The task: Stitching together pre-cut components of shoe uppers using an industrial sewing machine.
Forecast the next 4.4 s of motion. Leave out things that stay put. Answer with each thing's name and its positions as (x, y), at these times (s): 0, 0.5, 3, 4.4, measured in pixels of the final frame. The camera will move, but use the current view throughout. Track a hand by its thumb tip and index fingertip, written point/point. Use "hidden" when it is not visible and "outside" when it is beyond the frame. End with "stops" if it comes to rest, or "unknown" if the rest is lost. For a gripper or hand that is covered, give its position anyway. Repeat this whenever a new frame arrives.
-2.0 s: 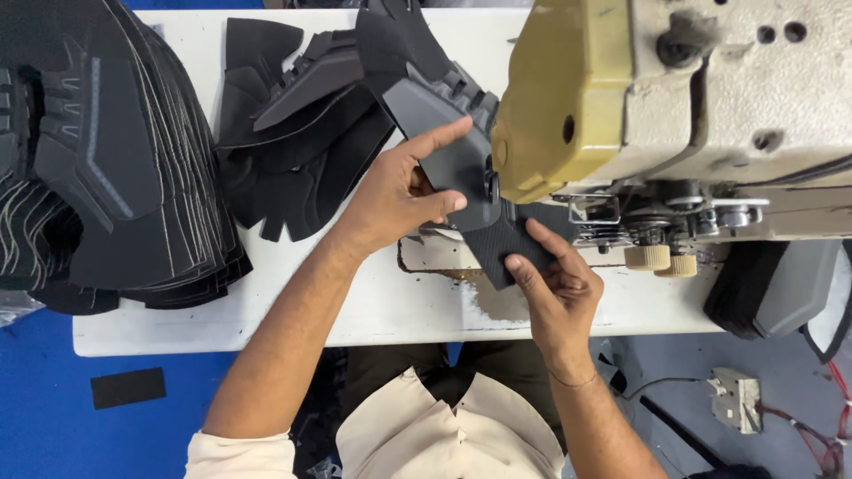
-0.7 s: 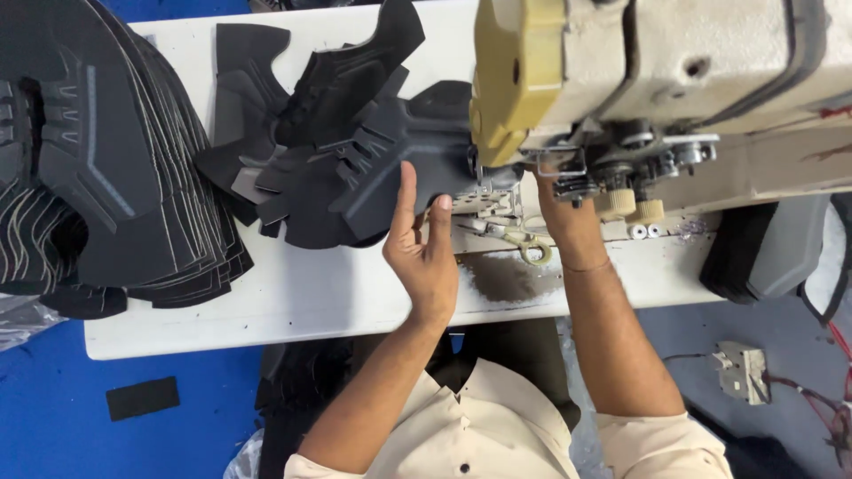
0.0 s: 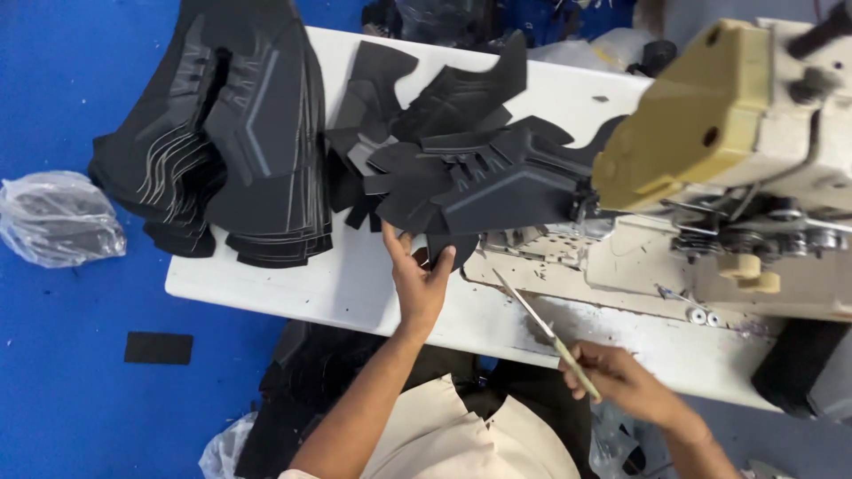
scissors with pale yellow handles: (555, 342) (486, 272) (584, 284) (584, 284)
loose bunch of black shoe uppers: (413, 120) (391, 121) hidden hidden
left hand: (450, 249)/(386, 212) (432, 257)/(384, 216) unknown
right hand: (581, 372)/(566, 367) (523, 303)/(523, 281) outside (576, 335)/(569, 315)

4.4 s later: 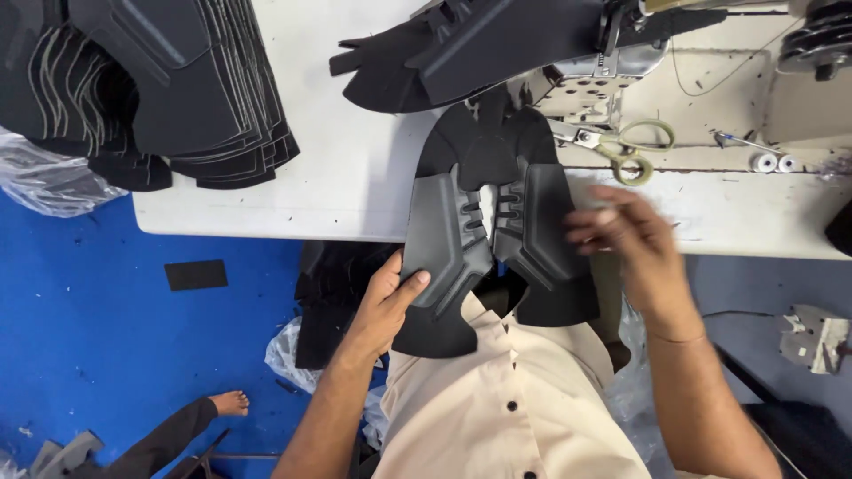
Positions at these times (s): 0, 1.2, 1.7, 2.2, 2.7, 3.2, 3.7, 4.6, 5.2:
black shoe upper with grey panels: (490, 220) (540, 233) (589, 212) (539, 141) (585, 133) (596, 107) (605, 88) (609, 31) (612, 14)
grey angular overlay panel: (433, 233) (497, 253) (545, 221) (504, 140) (546, 140) (561, 121) (568, 103) (570, 50) (566, 27)
left hand: (428, 272)/(436, 247) (503, 269)/(516, 225) (541, 231)/(574, 182) (516, 159)/(567, 107) (560, 142)/(594, 76) (566, 126)/(574, 95) (557, 136)/(568, 90) (564, 89)/(582, 26) (591, 101)/(573, 40)
right hand: (613, 211)/(603, 188) (519, 297)/(544, 266) (546, 267)/(567, 257) (512, 205)/(542, 190) (577, 183)/(613, 162) (598, 151)/(640, 115) (603, 140)/(644, 94) (612, 114)/(656, 65) (634, 157)/(695, 97)

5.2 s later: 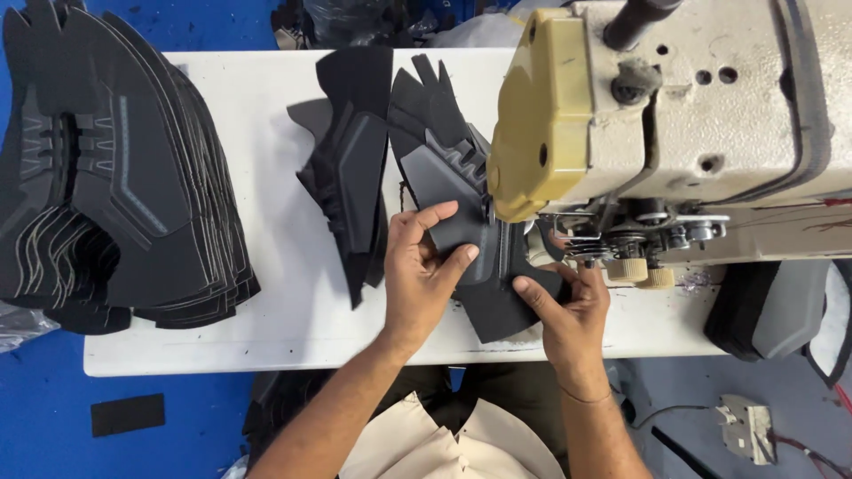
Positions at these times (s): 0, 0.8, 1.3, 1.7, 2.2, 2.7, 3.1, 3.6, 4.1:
scissors with pale yellow handles: (505, 272) (505, 272) (505, 272) (505, 272) (505, 272) (518, 287) (412, 339) (413, 338) (537, 307)
black shoe upper with grey panels: (353, 166) (353, 166) (353, 166) (353, 166) (353, 166) (375, 298) (363, 315) (260, 119) hidden
black shoe upper with grey panels: (466, 206) (464, 207) (453, 180) (422, 160) (385, 216) (395, 211) stops
grey angular overlay panel: (446, 202) (445, 200) (441, 174) (417, 178) (412, 227) (427, 218) stops
left hand: (475, 248)/(456, 206) (452, 256)/(467, 181) (457, 229)/(464, 153) (459, 227)/(441, 156) (468, 253)/(417, 207) (403, 294)/(319, 262) (362, 304)/(327, 250) (292, 163)/(283, 141) (308, 313)/(336, 287)
right hand: (517, 284)/(553, 240) (492, 314)/(523, 263) (505, 279)/(531, 236) (525, 246)/(540, 222) (556, 198)/(553, 195) (557, 305)/(558, 284) (449, 367)/(460, 321) (463, 350)/(458, 327) (574, 311)/(574, 294)

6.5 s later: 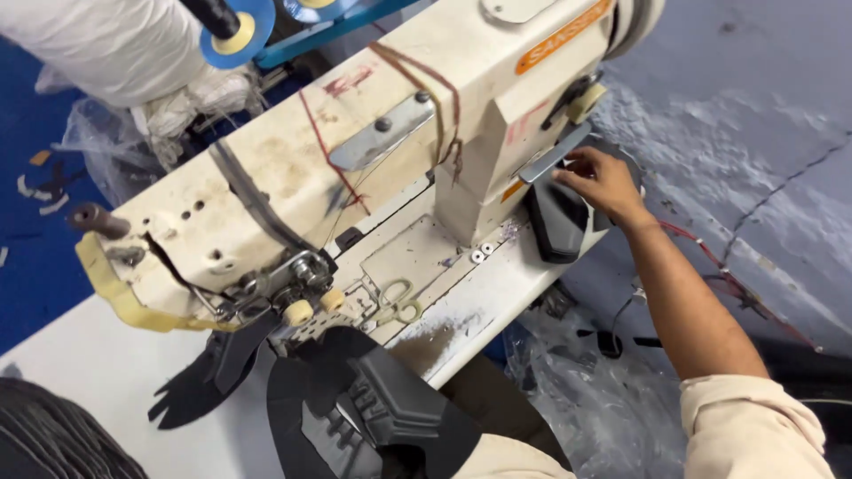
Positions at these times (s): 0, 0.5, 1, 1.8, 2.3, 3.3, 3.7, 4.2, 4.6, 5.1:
black shoe upper with grey panels: hidden hidden (351, 401) (349, 408) (344, 412) (326, 426) (322, 428) (338, 375) (294, 376) (298, 363)
grey angular overlay panel: hidden hidden hidden (326, 455) (317, 460) (312, 478) (312, 475) (322, 397) (271, 389) (282, 371)
right hand: (564, 171)/(568, 156) (573, 159)/(579, 150) (506, 266)/(507, 268) (354, 453)/(349, 446) (391, 356)/(381, 342) (345, 473)/(327, 421) (369, 469)/(360, 427) (371, 417)/(371, 393) (312, 406)/(317, 386) (323, 369)/(327, 337)

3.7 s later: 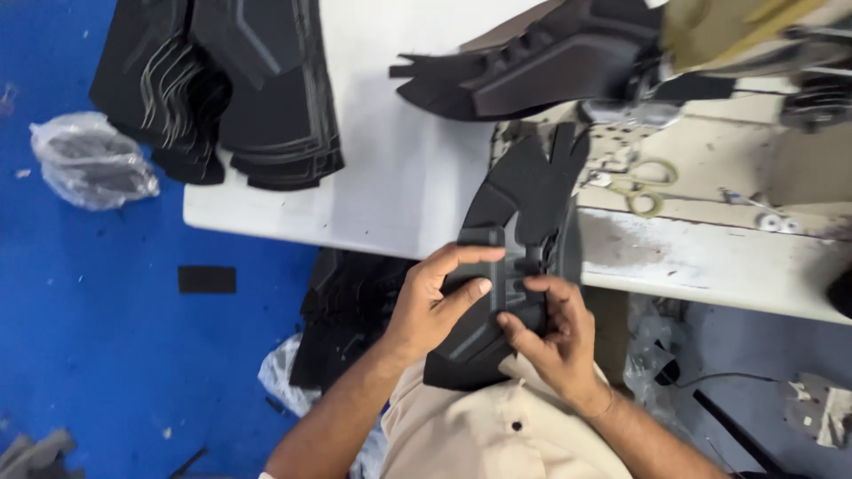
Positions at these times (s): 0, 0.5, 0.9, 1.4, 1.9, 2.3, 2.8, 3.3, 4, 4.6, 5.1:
black shoe upper with grey panels: (513, 259) (583, 227) (557, 184) (579, 176) (604, 157) (602, 160) (605, 141) (609, 118) (612, 95) (605, 86) (606, 52)
grey angular overlay panel: (473, 286) (563, 221) (542, 155) (575, 145) (605, 138) (603, 139) (610, 120) (618, 98) (613, 71) (606, 67) (612, 29)
left hand: (486, 286)/(492, 249) (570, 235)/(599, 201) (557, 183)/(596, 151) (580, 162)/(598, 122) (589, 176)/(597, 139) (579, 188)/(591, 145) (573, 179)/(594, 119) (587, 141)/(606, 80) (605, 143)/(581, 83) (587, 150)/(607, 80) (604, 129)/(612, 41)
right hand: (508, 323)/(532, 286) (554, 291)/(574, 274) (529, 237)/(550, 225) (578, 218)/(615, 193) (603, 206)/(643, 171) (602, 205)/(651, 156) (612, 181)/(662, 125) (621, 168)/(669, 124) (637, 200)/(693, 151) (615, 231)/(646, 189) (632, 194)/(662, 160)

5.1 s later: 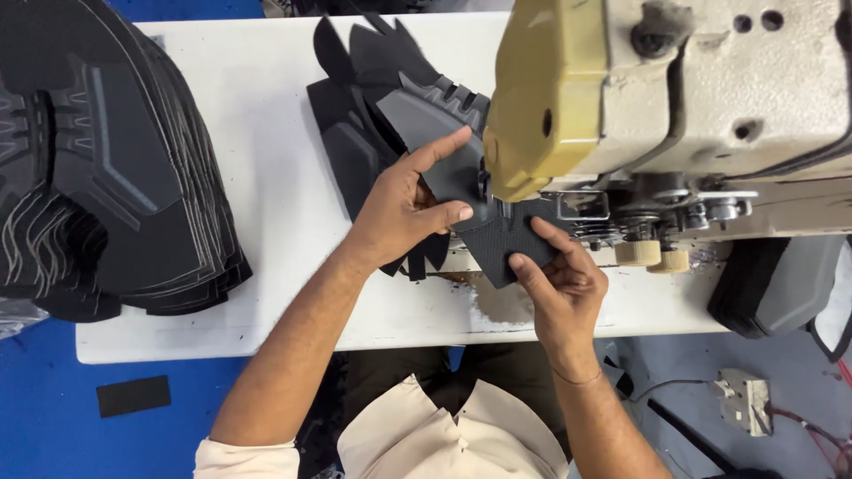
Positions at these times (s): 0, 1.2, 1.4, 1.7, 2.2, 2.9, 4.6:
scissors with pale yellow handles: hidden (520, 252) (523, 257) (538, 288) (402, 274) (498, 282) (498, 263)
black shoe upper with grey panels: (353, 160) (353, 160) (415, 266) (378, 224) (361, 221) (227, 92) (227, 92)
black shoe upper with grey panels: (453, 153) (388, 167) stops
grey angular overlay panel: (437, 153) (396, 203) stops
left hand: (471, 214)/(464, 134) (479, 276)/(441, 239) (440, 268)/(406, 244) (395, 230)/(354, 194) (390, 238)/(357, 200) (279, 195)/(259, 168) (352, 366)/(363, 345)
right hand: (516, 259)/(536, 224) (564, 201)/(560, 197) (551, 266)/(547, 247) (576, 305)/(580, 290) (429, 307)/(447, 273) (538, 300)/(541, 279) (724, 293)/(710, 298)

